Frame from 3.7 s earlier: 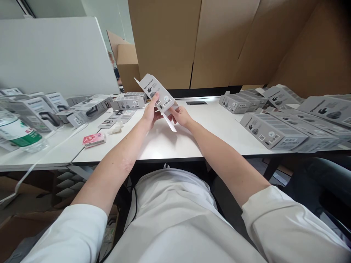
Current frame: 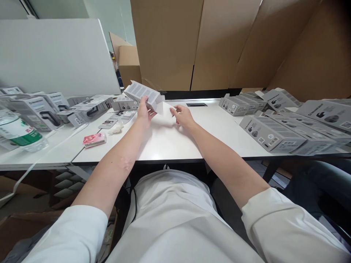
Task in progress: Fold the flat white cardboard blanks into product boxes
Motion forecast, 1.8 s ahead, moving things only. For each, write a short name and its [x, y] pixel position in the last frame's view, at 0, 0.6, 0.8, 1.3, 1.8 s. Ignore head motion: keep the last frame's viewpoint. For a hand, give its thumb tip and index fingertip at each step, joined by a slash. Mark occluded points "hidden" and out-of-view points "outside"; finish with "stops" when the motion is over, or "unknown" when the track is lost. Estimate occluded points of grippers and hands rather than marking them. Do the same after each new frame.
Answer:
right hand: [170, 109]/[170, 112] [175, 112]/[176, 116] [175, 113]/[176, 116] [175, 112]/[177, 115] [164, 104]/[168, 115]

